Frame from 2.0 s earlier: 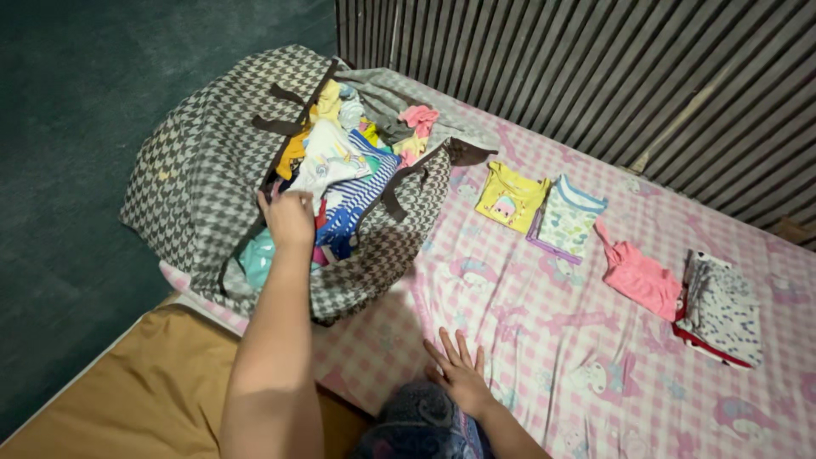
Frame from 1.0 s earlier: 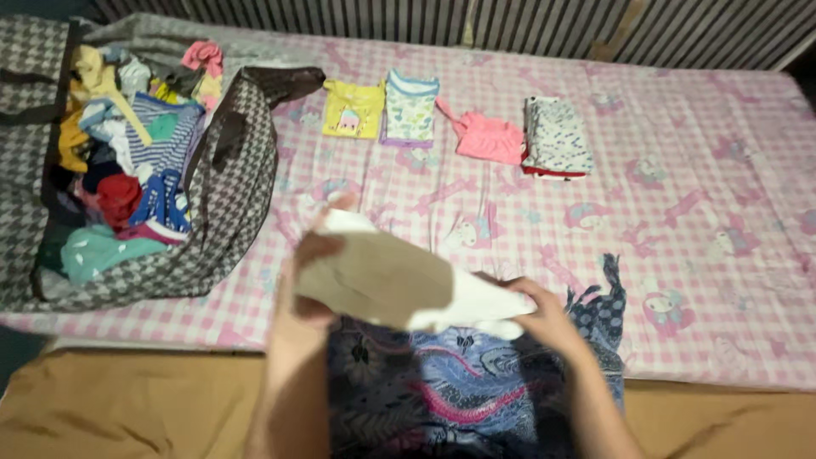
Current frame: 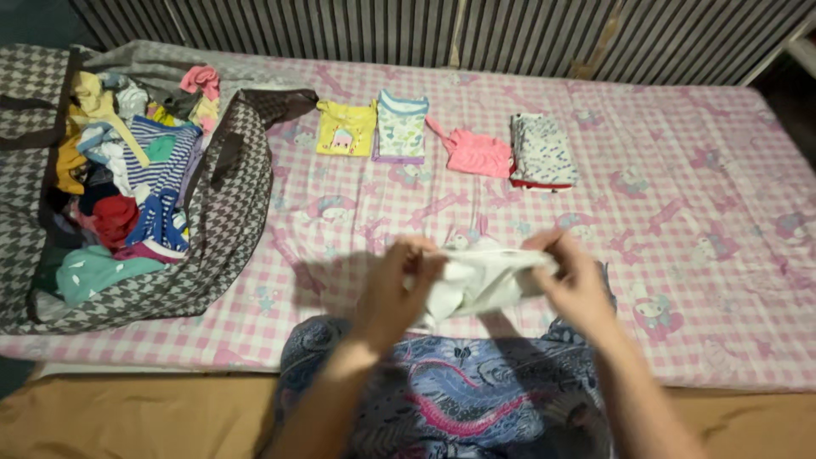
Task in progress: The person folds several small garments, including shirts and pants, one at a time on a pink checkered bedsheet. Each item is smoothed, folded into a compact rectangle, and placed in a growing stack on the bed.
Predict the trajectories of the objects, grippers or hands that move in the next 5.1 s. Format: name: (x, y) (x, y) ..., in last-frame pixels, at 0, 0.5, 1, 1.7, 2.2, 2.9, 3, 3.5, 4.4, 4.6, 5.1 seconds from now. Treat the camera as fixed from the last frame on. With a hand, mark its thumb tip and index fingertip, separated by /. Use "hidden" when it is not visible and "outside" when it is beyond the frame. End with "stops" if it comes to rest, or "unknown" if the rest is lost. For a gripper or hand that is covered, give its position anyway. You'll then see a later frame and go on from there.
white shorts with unicorn print: (482, 280) (485, 232) (526, 207) (477, 229) (466, 272) (393, 303) (390, 300) (486, 280) (416, 280) (414, 281) (410, 284)
left hand: (440, 259)/(440, 257) (421, 174)/(437, 162) (456, 261)/(469, 262) (430, 147)/(443, 119) (353, 266)/(339, 235) (335, 312)/(336, 291) (342, 312)/(338, 284) (429, 246)/(421, 229) (366, 305)/(362, 276) (366, 290)/(364, 282) (343, 291)/(348, 289)
right hand: (533, 267)/(529, 249) (574, 196)/(542, 173) (562, 175)/(557, 151) (555, 192)/(564, 147) (451, 344)/(440, 320) (403, 303)/(402, 303) (434, 286)/(431, 283) (569, 252)/(572, 250) (504, 273)/(508, 279) (496, 279)/(509, 268) (491, 316)/(506, 308)

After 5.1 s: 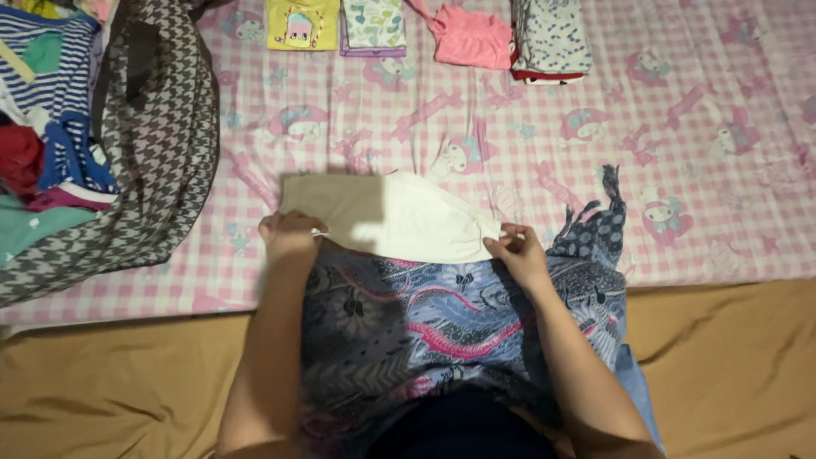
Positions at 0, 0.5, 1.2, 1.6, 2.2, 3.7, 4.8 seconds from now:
white shorts with unicorn print: (395, 219) (396, 223) (398, 227) (371, 211) (364, 206) (553, 25) (551, 28)
left hand: (319, 232)/(326, 230) (328, 231)/(322, 211) (378, 229)/(365, 198) (332, 204)/(321, 180) (391, 237)/(362, 201) (492, 182)/(477, 150) (490, 180)/(477, 150)
right hand: (488, 245)/(504, 234) (484, 233)/(505, 224) (432, 215)/(434, 183) (420, 209)/(416, 191) (380, 246)/(391, 198) (555, 65)/(552, 31) (499, 47)/(537, 8)

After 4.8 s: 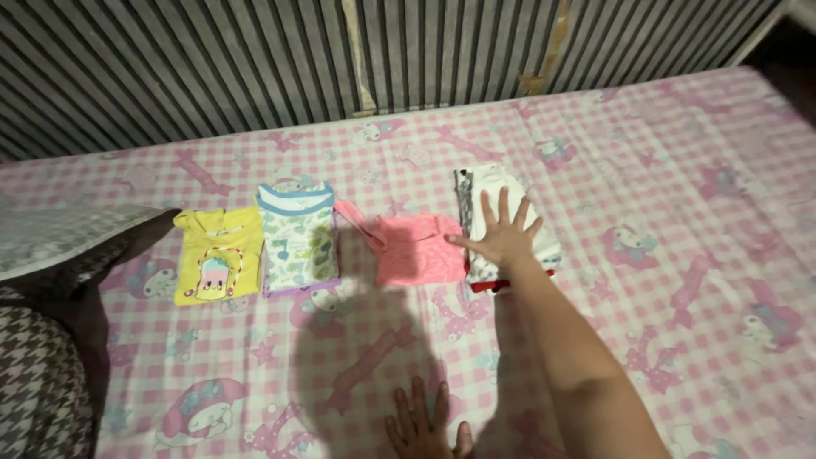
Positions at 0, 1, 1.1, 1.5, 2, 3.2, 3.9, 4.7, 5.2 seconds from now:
left hand: (465, 417)/(441, 383) outside outside outside unknown
right hand: (450, 244)/(485, 195) outside outside outside outside outside outside outside outside

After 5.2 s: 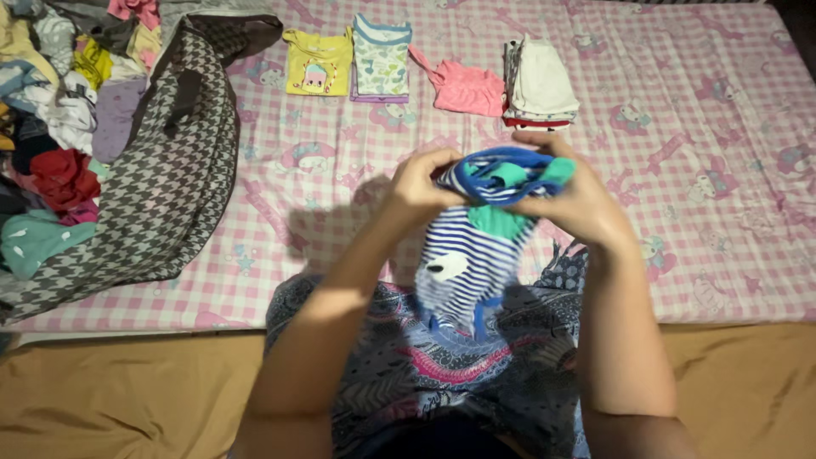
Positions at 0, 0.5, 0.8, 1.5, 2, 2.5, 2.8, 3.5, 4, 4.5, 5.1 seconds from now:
blue and white striped onesie: (478, 236) (433, 228) (426, 212) (418, 194) (474, 179) (447, 143) (387, 104) (332, 23) (332, 55) (318, 47) (303, 29)
left hand: (477, 201)/(472, 169) (418, 271)/(431, 252) (407, 238)/(406, 227) (400, 219)/(365, 195) (423, 207)/(405, 186) (411, 188)/(392, 164) (354, 174)/(333, 148) stops
right hand: (507, 208)/(517, 144) (462, 285)/(463, 272) (453, 230)/(459, 218) (412, 245)/(403, 200) (486, 169)/(478, 180) (466, 151)/(452, 150) (405, 110)/(398, 107) (353, 41)/(347, 31) (350, 86)/(345, 83) (336, 79)/(333, 86) (299, 71)/(304, 67)

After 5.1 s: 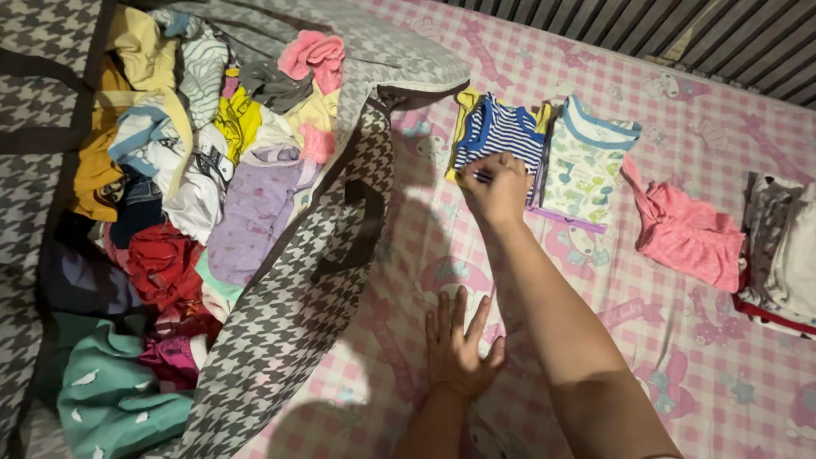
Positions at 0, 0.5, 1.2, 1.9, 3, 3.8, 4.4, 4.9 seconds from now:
blue and white striped onesie: (500, 140) (497, 151) (501, 150) (494, 181) stops
lilac patterned onesie: (255, 214) (255, 214) (255, 214) (255, 214) (220, 269) outside outside outside
left hand: (499, 341)/(485, 299) (472, 179)/(460, 176) (449, 183)/(442, 180) (364, 388)/(331, 365) (178, 304)/(158, 299) outside outside outside
right hand: (462, 175)/(470, 170) (504, 202)/(516, 190) (505, 204)/(516, 189) (439, 432)/(444, 390) outside outside outside outside

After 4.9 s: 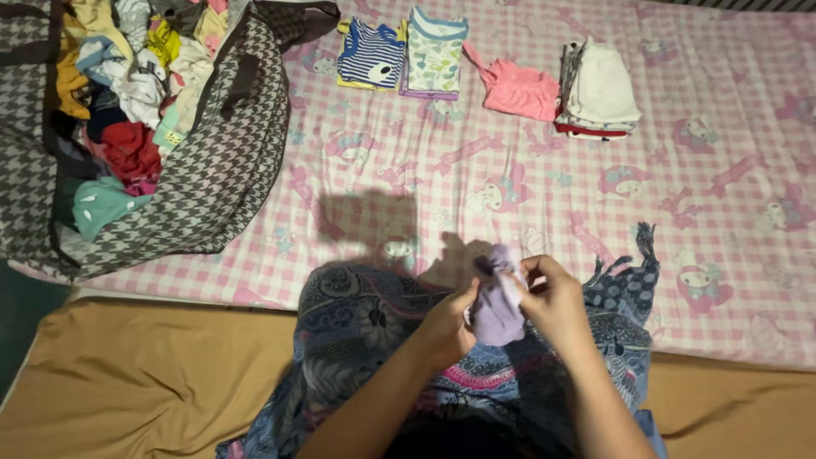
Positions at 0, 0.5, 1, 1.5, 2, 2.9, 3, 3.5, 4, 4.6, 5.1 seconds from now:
lilac patterned onesie: (497, 300) (503, 245) (474, 243) (484, 240) (533, 231) (597, 199) (621, 214) (401, 341) (362, 344) (367, 354) (389, 345)
left hand: (474, 276)/(499, 278) (358, 216)/(381, 212) (426, 257)/(427, 241) (446, 263)/(441, 251) (429, 179)/(430, 168) (431, 220)/(434, 195) (406, 260)/(408, 248) (303, 306)/(287, 316) (232, 339)/(240, 332) (265, 326)/(266, 318) (315, 321)/(313, 306)
right hand: (511, 281)/(523, 277) (633, 240)/(627, 230) (521, 261)/(513, 234) (558, 253)/(566, 243) (688, 209)/(679, 187) (805, 151)/outside (806, 175)/(808, 165) (526, 265)/(526, 254) (307, 297)/(295, 288) (329, 356)/(334, 350) (343, 313)/(343, 321)

